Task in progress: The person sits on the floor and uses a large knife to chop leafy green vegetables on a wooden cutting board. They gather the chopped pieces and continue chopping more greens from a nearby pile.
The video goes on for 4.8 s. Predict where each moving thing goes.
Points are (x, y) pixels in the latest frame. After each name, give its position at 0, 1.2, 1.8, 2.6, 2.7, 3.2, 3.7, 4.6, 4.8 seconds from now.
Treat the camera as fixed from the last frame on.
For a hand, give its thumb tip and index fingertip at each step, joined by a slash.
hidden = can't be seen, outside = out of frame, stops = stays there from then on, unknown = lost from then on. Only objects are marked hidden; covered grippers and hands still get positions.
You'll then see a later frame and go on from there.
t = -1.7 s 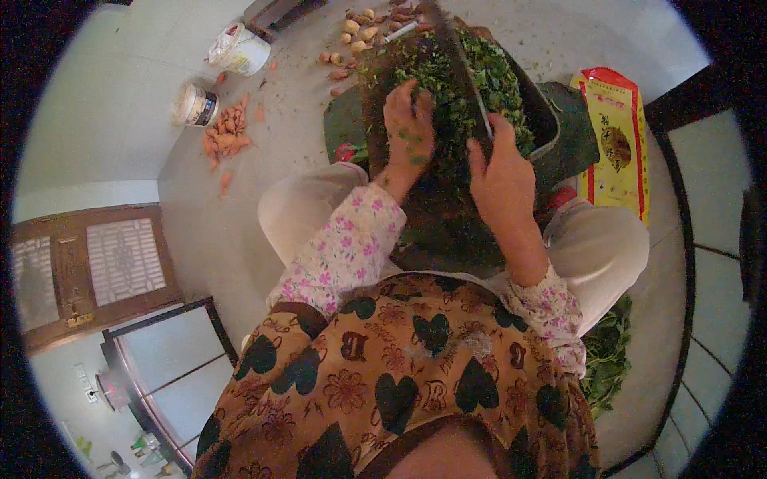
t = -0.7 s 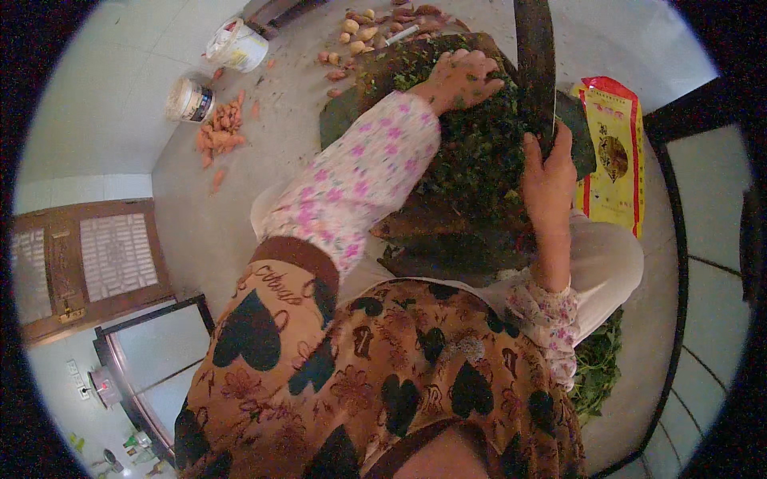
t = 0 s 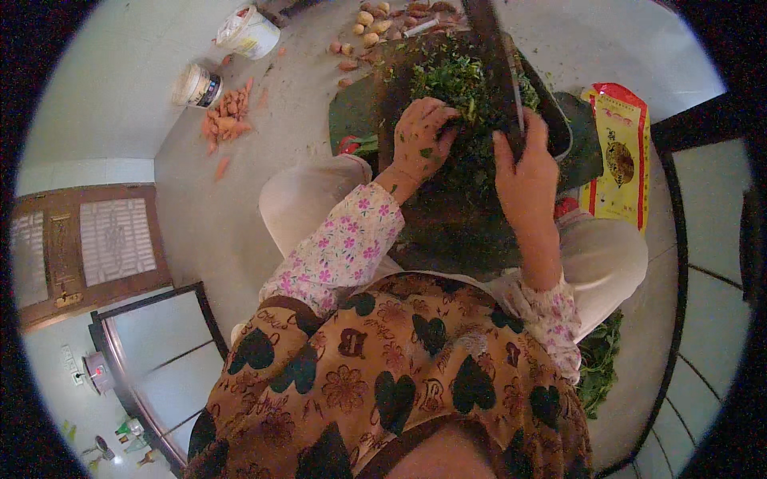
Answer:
large kitchen knife: (497, 57) (528, 65) (520, 69) (461, 69) (446, 65) (428, 103) (544, 72) (474, 66) (484, 70)
heap of chopped greens: (461, 96) (461, 100) (470, 88) (481, 100) (482, 98) (486, 99) (479, 102) stops
left hand: (453, 127)/(455, 114) (489, 174)/(493, 129) (468, 115)/(467, 76) (436, 117)/(438, 108) (432, 121)/(433, 111) (421, 120)/(402, 98) (489, 110)/(494, 78) (455, 128)/(468, 106) (449, 131)/(446, 103)
right hand: (498, 133)/(519, 111) (520, 134)/(544, 116) (512, 129)/(535, 110) (471, 137)/(487, 114) (461, 138)/(477, 115) (453, 154)/(464, 131) (531, 130)/(554, 115) (489, 133)/(507, 113) (484, 138)/(503, 113)

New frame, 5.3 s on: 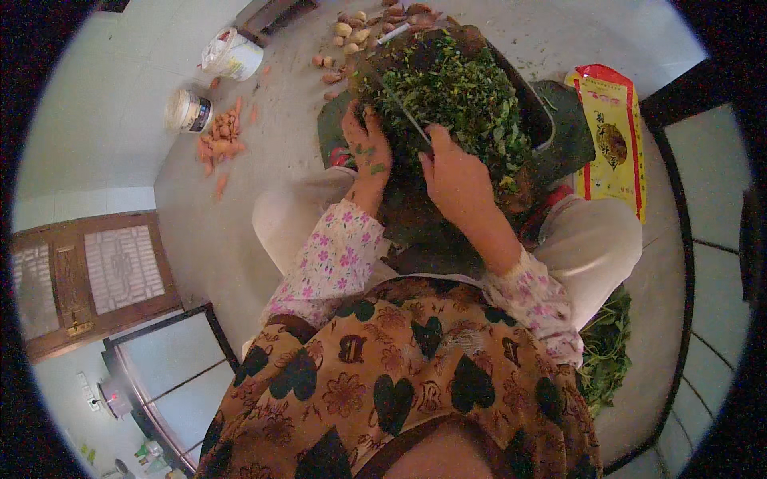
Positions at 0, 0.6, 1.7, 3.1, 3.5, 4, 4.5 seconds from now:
large kitchen knife: (403, 108) (491, 61) (461, 61) (493, 56) (535, 43) (455, 62) (431, 61)
heap of chopped greens: (455, 98) (444, 106) (452, 99) (447, 96) (441, 93) (426, 88) (436, 93)
left hand: (379, 107)/(363, 96) (447, 81)/(446, 63) (385, 94)/(373, 80) (460, 158)/(466, 130) (497, 134)/(511, 118) (402, 87)/(386, 69) (394, 69)/(381, 62)
right hand: (430, 153)/(440, 127) (493, 118)/(516, 96) (461, 132)/(477, 107) (499, 110)/(522, 87) (532, 113)/(559, 92) (456, 122)/(475, 95) (453, 124)/(468, 102)

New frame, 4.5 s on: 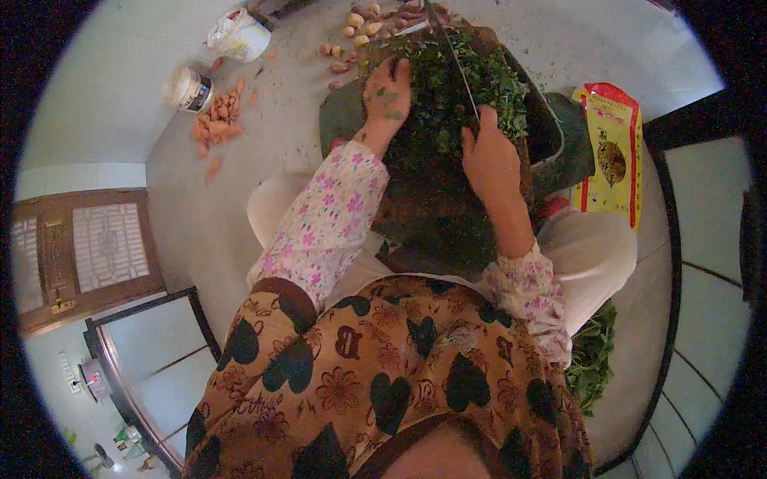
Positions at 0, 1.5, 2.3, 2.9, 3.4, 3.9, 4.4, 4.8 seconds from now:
large kitchen knife: (453, 62) (421, 73) (420, 151) (509, 120) (353, 124) (471, 75) (416, 184) (399, 168)
dark wooden cutting board: (443, 126) (443, 126) (436, 131) (414, 136) (410, 133) (413, 121) (421, 126) (427, 121)
heap of chopped greens: (458, 93) (458, 93) (436, 99) (455, 84) (407, 76) (499, 92) (511, 116) (511, 116)
left hand: (411, 65)/(396, 57) (366, 130)/(354, 128) (387, 141)/(384, 129) (354, 139)/(356, 151) (350, 140)/(354, 147) (325, 152)/(341, 154) (330, 168)/(333, 161) (339, 167)/(338, 153)
right hand: (468, 127)/(485, 107) (448, 139)/(462, 117) (480, 214)/(486, 191) (540, 186)/(547, 164) (412, 179)/(414, 148) (475, 129)/(489, 111) (475, 237)/(473, 210) (453, 214)/(453, 186)

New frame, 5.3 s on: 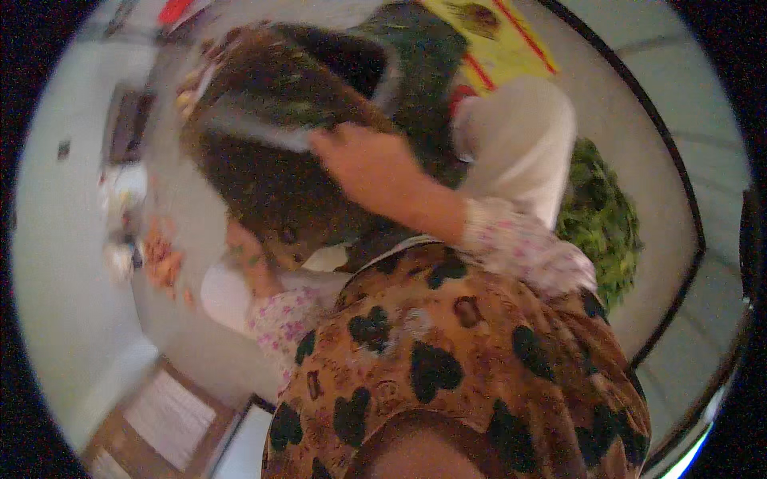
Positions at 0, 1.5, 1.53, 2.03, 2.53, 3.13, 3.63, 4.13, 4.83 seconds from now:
dark wooden cutting board: (288, 150) (302, 186) (303, 188) (286, 185) (273, 176) (272, 164) (290, 170) (270, 169) (287, 148)
bunch of long-stemmed leafy greens: (599, 222) (602, 247) (604, 248) (606, 268) (608, 262) (597, 183) (552, 141) (540, 140) (536, 147)
left hand: (228, 226)/(233, 212) (236, 179)/(221, 169) (237, 181)/(221, 171) (225, 180)/(212, 168) (221, 183)/(210, 175) (217, 172)/(206, 165) (235, 188)/(215, 183) (223, 195)/(205, 192) (235, 189)/(216, 185)
right hand: (334, 161)/(330, 144) (581, 258)/(585, 279) (581, 258)/(585, 278) (583, 287)/(589, 292) (583, 276)/(589, 285) (569, 208)/(584, 209) (530, 174)/(553, 172) (526, 159)/(537, 174) (549, 181)/(558, 185)

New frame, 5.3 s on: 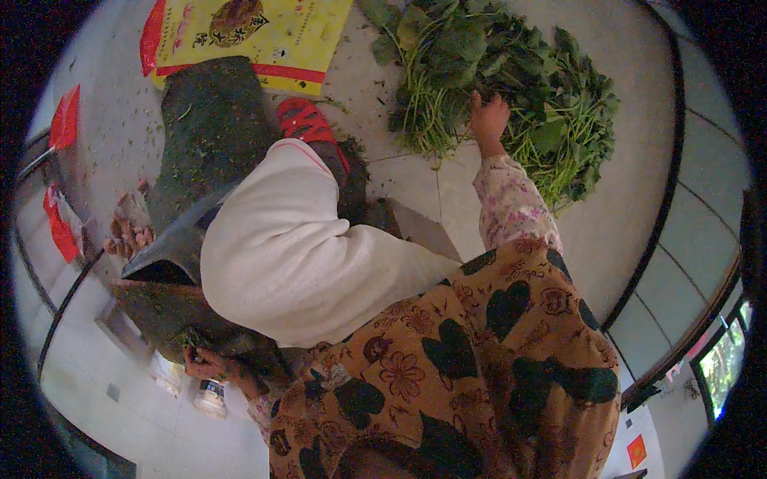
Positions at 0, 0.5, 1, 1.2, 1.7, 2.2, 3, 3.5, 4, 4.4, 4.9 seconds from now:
bunch of long-stemmed leafy greens: (434, 66) (434, 66) (409, 55) (433, 66) (436, 63) (370, 88) (373, 108) (373, 108) (379, 105) (383, 97) (386, 92)
right hand: (477, 93)/(498, 91) (441, 90)/(467, 87) (385, 92)/(420, 87) (428, 117)/(455, 94) (440, 108)/(472, 87) (382, 142)/(401, 114) (499, 112)/(507, 105) (609, 12)/outside (393, 136)/(420, 114) (377, 144)/(408, 107) (391, 129)/(405, 101)

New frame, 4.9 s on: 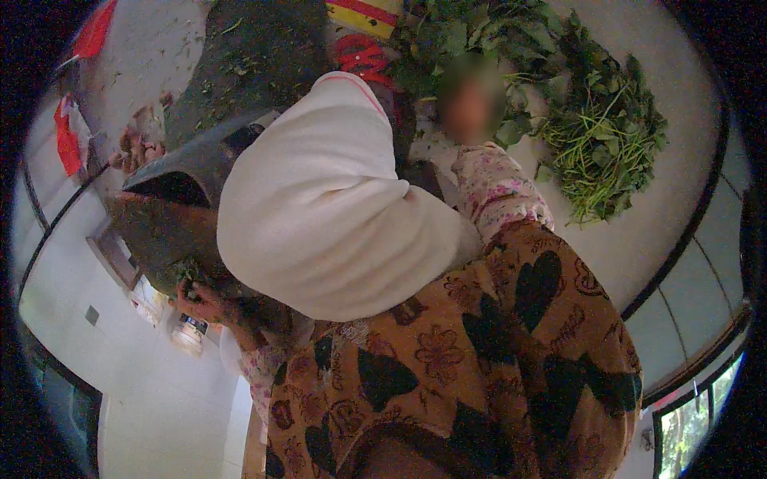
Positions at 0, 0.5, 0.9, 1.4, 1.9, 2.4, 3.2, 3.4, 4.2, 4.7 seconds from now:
dark wooden cutting board: (177, 245) (190, 262) (184, 251) (191, 259) (200, 288) (179, 279) stops
bunch of long-stemmed leafy greens: (453, 57) (466, 43) (458, 51) (458, 44) (625, 30) (100, 394) (198, 230) (212, 223) (200, 217) (207, 254)
left hand: (192, 282)/(179, 282) (194, 279)/(180, 279) (194, 281)/(181, 284) (191, 281)/(181, 282) (188, 278)/(177, 276) (195, 417)/(190, 426) (163, 224)/(142, 213) (180, 256)/(169, 247) (89, 192)/(95, 181) (86, 259)/(83, 247)
right hand: (448, 95)/(470, 72) (465, 101)/(490, 72) (451, 117)/(485, 90) (461, 105)/(492, 80) (583, 57)/(581, 35) (166, 435)/(121, 437) (215, 281)/(203, 287) (217, 277)/(204, 286) (215, 275)/(203, 281) (218, 285)/(206, 293)

